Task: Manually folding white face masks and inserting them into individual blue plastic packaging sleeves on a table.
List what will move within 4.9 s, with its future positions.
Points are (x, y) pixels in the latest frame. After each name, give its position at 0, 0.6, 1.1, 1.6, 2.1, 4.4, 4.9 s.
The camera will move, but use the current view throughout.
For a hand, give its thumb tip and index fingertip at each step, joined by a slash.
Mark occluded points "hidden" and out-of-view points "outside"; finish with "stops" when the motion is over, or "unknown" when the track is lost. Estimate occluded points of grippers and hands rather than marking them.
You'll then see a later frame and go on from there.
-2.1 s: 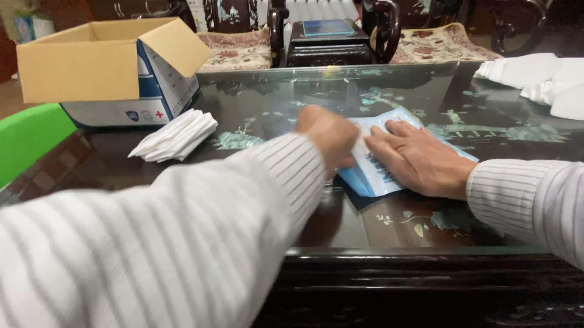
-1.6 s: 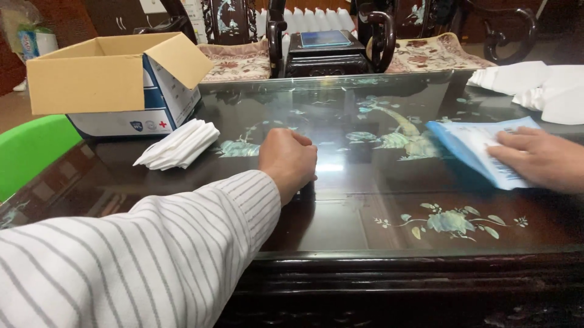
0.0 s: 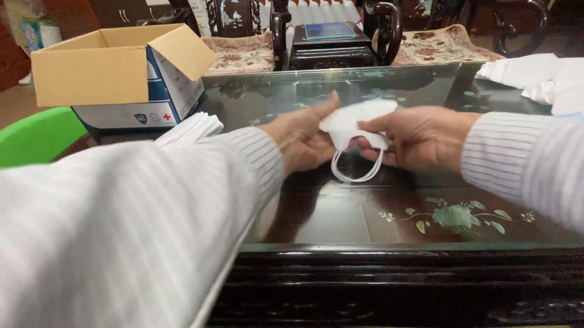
blue and white plastic mask pouch: (573, 118) (573, 118) (573, 118) (573, 118) (515, 135) (410, 146) (419, 142)
white folded face mask: (358, 121) (354, 111) (363, 120) (345, 135) (344, 136) (390, 122) hidden
left hand: (348, 111)/(339, 117) (346, 135)/(343, 141) (340, 134)/(347, 134) (335, 129)/(336, 125) (332, 131)/(337, 131) (346, 168)/(345, 162) (353, 139)/(339, 133)
right hand: (354, 112)/(349, 114) (361, 131)/(360, 138) (379, 124)/(359, 135) (416, 109)/(430, 106) (509, 145)/(524, 145) (406, 135)/(395, 122) (396, 139)/(394, 124)

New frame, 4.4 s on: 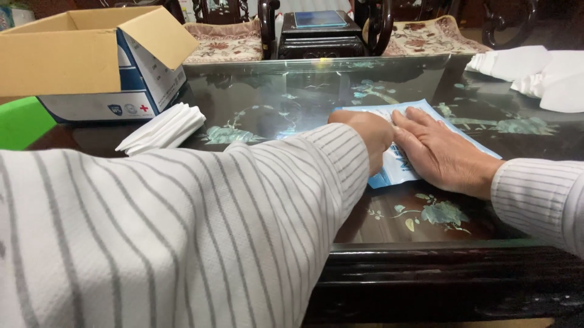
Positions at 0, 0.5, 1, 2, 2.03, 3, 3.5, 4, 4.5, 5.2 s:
blue and white plastic mask pouch: (406, 144) (415, 139) (504, 138) (572, 135) (572, 135) (572, 135) (529, 129) (515, 126) (508, 125) (382, 146)
white folded face mask: hidden hidden hidden (209, 40) (234, 33) (348, 103) (357, 116) (345, 125) (345, 130) (354, 144)
left hand: (336, 162)/(335, 156) (343, 133)/(329, 126) (298, 131)/(305, 134) (183, 52)/(179, 65) (208, 49)/(203, 60) (342, 128)/(338, 136) (339, 131)/(348, 126) (337, 121)/(337, 116) (332, 126)/(339, 120) (350, 127)/(351, 126)
right hand: (397, 129)/(386, 115) (387, 133)/(385, 117) (484, 134)/(483, 133) (487, 63)/(525, 50) (480, 56)/(506, 49) (358, 124)/(356, 133) (367, 106)/(353, 121) (389, 105)/(386, 111) (498, 135)/(513, 136) (371, 104)/(383, 134)

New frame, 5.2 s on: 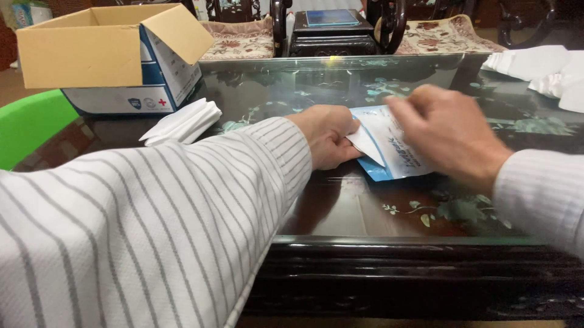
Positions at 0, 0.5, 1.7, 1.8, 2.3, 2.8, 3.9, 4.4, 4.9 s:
blue and white plastic mask pouch: (397, 143) (410, 141) (430, 141) (417, 138) (529, 139) (540, 140) outside stops
white folded face mask: hidden hidden hidden hidden hidden hidden (313, 18) (354, 118) (356, 118)
left hand: (361, 126)/(362, 124) (385, 146)/(386, 146) (363, 131)/(358, 135) (325, 136)/(321, 132) (319, 129)/(313, 125) (262, 107)/(257, 112) (281, 37)/(274, 40) (343, 119)/(342, 130) (345, 125)/(345, 132)
right hand: (384, 103)/(395, 132) (407, 122)/(408, 102) (396, 135)/(394, 124) (397, 138)/(395, 131) (519, 138)/(517, 123) (532, 133)/(541, 119) (481, 39)/(463, 59) (362, 119)/(363, 130) (366, 126)/(362, 131)

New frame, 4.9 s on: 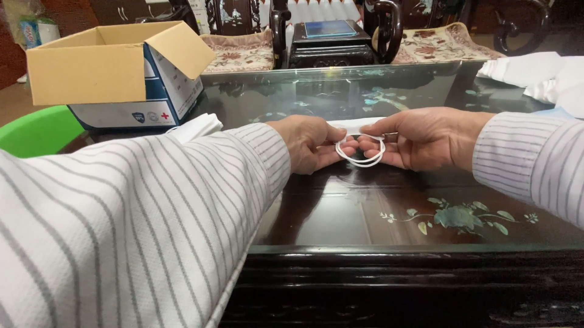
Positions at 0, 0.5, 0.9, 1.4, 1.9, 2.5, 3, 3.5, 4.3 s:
blue and white plastic mask pouch: (552, 113) (552, 113) (552, 113) (552, 113) (514, 138) (387, 154) (424, 156) (415, 153) (412, 151)
white folded face mask: (354, 125) (360, 105) (353, 133) (354, 139) (362, 139) (358, 149) hidden hidden hidden
left hand: (343, 132)/(343, 139) (342, 137)/(349, 134) (307, 98)/(344, 120) (343, 131)/(341, 127) (350, 131)/(346, 127) (340, 131)/(344, 127) (396, 151)/(405, 152) (387, 136)/(385, 135) (357, 132)/(355, 133)
right hand: (363, 132)/(360, 138) (388, 116)/(363, 133) (367, 130)/(365, 131) (483, 118)/(499, 105) (505, 135)/(512, 140) (382, 115)/(391, 143) (416, 122)/(417, 108) (415, 129)/(408, 112) (394, 136)/(391, 126)

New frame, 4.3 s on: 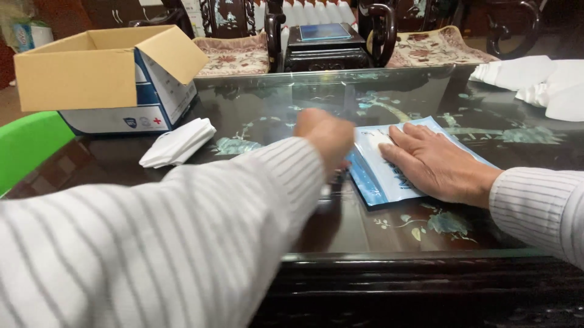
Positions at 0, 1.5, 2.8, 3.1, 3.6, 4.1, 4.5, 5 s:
blue and white plastic mask pouch: (401, 160) (532, 152) (544, 142) stops
white folded face mask: hidden hidden (282, 45) (352, 109) (348, 122) (363, 123) (343, 139) (344, 136)
left hand: (350, 139)/(348, 140) (145, 136)/(139, 136) (259, 58)/(250, 62) (342, 108)/(345, 125) (346, 132)/(346, 142) (341, 140)/(344, 137) (316, 108)/(342, 125) (335, 133)/(340, 135)
right hand: (386, 143)/(383, 132) (530, 139)/(540, 127) (433, 72)/(440, 83) (356, 121)/(356, 125) (354, 132)/(353, 140) (379, 136)/(355, 139) (361, 136)/(361, 135) (488, 135)/(522, 124)

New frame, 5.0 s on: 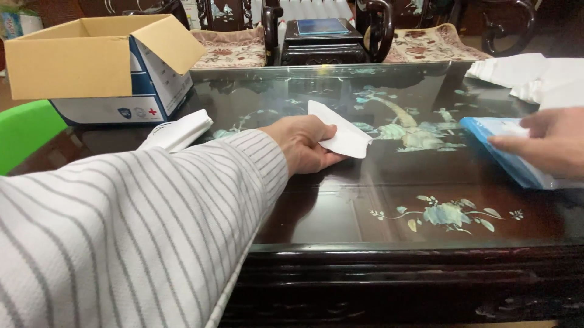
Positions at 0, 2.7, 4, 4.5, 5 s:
blue and white plastic mask pouch: (516, 149) (393, 150) (559, 137) stops
white folded face mask: hidden hidden (181, 128) (183, 129) (234, 18)
left hand: (332, 129)/(338, 131) (309, 132)/(313, 132) (162, 120)/(165, 117) (175, 150)/(157, 157) (206, 30)/(199, 39)
right hand: (484, 132)/(518, 122) (387, 144)/(386, 121) (521, 139)/(525, 134) (524, 141)/(533, 129) (510, 55)/(542, 51)

